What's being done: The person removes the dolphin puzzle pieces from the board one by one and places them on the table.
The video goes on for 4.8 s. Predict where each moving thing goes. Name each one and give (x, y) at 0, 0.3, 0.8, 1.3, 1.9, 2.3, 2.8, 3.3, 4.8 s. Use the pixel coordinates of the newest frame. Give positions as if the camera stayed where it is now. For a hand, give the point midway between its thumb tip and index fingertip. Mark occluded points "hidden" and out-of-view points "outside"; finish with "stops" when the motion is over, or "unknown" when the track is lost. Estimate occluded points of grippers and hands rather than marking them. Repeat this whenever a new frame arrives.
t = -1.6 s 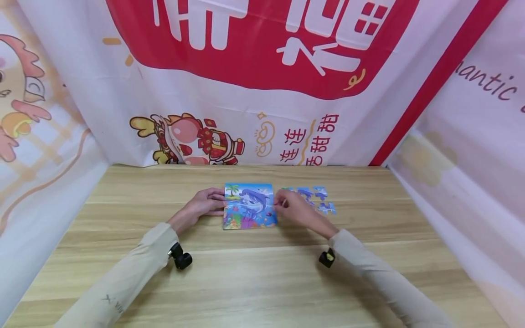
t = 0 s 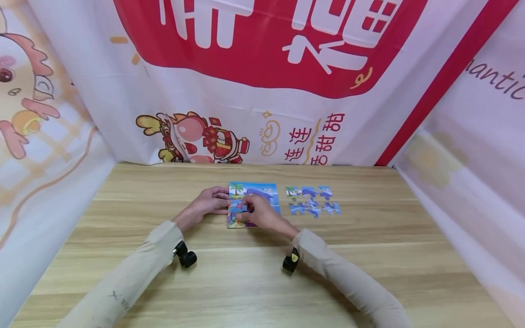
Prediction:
puzzle piece with green and orange coral: (236, 220) (238, 215) (267, 220) (297, 226) (300, 226) stops
right hand: (236, 214) (239, 210) (264, 215) (295, 219) (300, 222) (297, 220) (279, 215) (252, 214) (251, 214)

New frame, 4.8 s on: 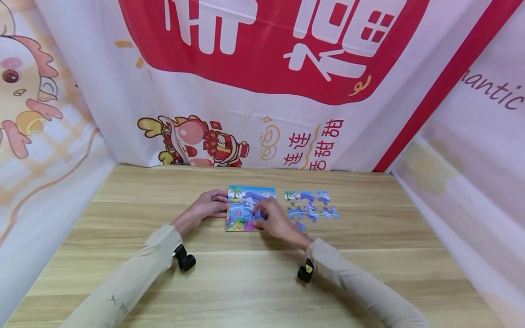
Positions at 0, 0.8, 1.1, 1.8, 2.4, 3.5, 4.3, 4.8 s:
puzzle piece with purple coral: (250, 225) (299, 227) (318, 229) stops
blue corner puzzle piece with red fish: (271, 223) (271, 223) (271, 223) (271, 223) (271, 223) (269, 223) (316, 214) (340, 231)
right hand: (249, 218) (296, 218) (316, 221) (317, 224) (294, 213) (266, 217) (311, 212) (335, 224)

